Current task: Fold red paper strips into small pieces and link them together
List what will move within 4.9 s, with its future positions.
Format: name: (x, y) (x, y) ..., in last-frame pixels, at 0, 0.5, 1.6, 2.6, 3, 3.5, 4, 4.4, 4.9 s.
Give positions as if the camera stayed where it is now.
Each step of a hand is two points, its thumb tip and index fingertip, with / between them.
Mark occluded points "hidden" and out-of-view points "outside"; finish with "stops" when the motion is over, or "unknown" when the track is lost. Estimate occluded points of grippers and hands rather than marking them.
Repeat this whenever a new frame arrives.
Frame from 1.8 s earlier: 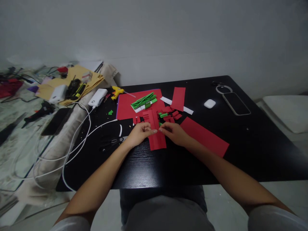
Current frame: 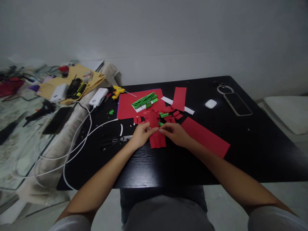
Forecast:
left hand: (160, 130)/(154, 133) (160, 130)/(157, 132) (159, 128)/(153, 132) (158, 127)/(155, 129) (157, 129)/(156, 127) (153, 127)/(155, 127) (159, 128)/(154, 132) (159, 128)/(154, 132) (156, 126)/(154, 134)
right hand: (160, 130)/(159, 132) (160, 129)/(161, 133) (159, 130)/(160, 131) (161, 127)/(162, 128) (162, 128)/(162, 123) (161, 127)/(159, 126) stops

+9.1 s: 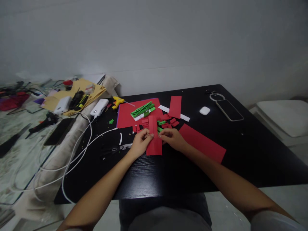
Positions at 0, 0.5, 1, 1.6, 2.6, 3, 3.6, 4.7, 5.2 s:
left hand: (155, 134)/(151, 138) (152, 132)/(148, 136) (158, 139)/(155, 136) (156, 138)/(155, 139) (156, 138)/(153, 140) (156, 138)/(153, 140) (156, 139)/(153, 140) (152, 136)/(153, 133) (153, 136)/(154, 132)
right hand: (158, 136)/(159, 138) (159, 133)/(160, 133) (160, 134)/(161, 132) (161, 134)/(159, 119) (165, 127)/(164, 118) (163, 129)/(164, 120) (165, 127)/(167, 126) (162, 135)/(160, 132) (161, 135)/(158, 135)

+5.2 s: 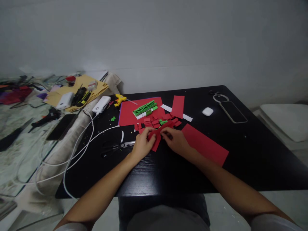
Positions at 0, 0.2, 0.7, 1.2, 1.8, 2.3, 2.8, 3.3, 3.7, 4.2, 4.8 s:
creased red paper strip: (156, 135) (155, 135) (157, 135) (160, 131) (161, 131) (162, 131) (160, 133) (159, 134) stops
left hand: (154, 135)/(155, 131) (154, 134)/(154, 130) (154, 134)/(154, 131) (156, 138)/(159, 131) (157, 137)/(162, 134) (160, 139)/(160, 133) (159, 137)/(159, 137) (157, 136)/(158, 133) (158, 136)/(158, 137) (157, 135)/(157, 138) (157, 134)/(159, 134)
right hand: (163, 134)/(160, 134) (162, 135)/(160, 134) (160, 132)/(159, 132) (162, 129)/(161, 130) (161, 130)/(161, 130) (162, 132)/(165, 131) (162, 134)/(164, 128) (160, 134)/(161, 134) (161, 134)/(162, 135) (161, 135)/(162, 135) (161, 137)/(157, 134)

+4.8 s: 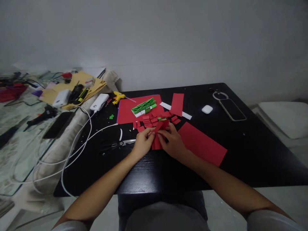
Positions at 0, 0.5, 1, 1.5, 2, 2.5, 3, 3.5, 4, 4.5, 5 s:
right hand: (160, 135)/(156, 132) (159, 136)/(153, 132) (162, 135)/(155, 131) (157, 134)/(161, 127) (159, 132)/(158, 131) (158, 133)/(157, 131) (158, 133)/(158, 132) (160, 134)/(160, 132) (159, 135)/(160, 133) (158, 135)/(160, 132) (161, 134)/(159, 129)

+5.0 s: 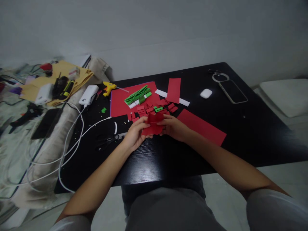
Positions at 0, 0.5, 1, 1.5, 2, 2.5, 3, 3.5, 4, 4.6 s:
creased red paper strip: (154, 124) (153, 125) (153, 128) (155, 125) (154, 126) (154, 126) (154, 127) (154, 129) (154, 129) (154, 131)
right hand: (157, 124)/(155, 119) (161, 124)/(157, 119) (162, 119)/(155, 117) (156, 122)/(156, 117) (155, 121)/(155, 117) (156, 120)/(156, 118) (156, 121)/(155, 119) (155, 122)/(155, 121) (155, 123)/(155, 122) (156, 120)/(155, 123)

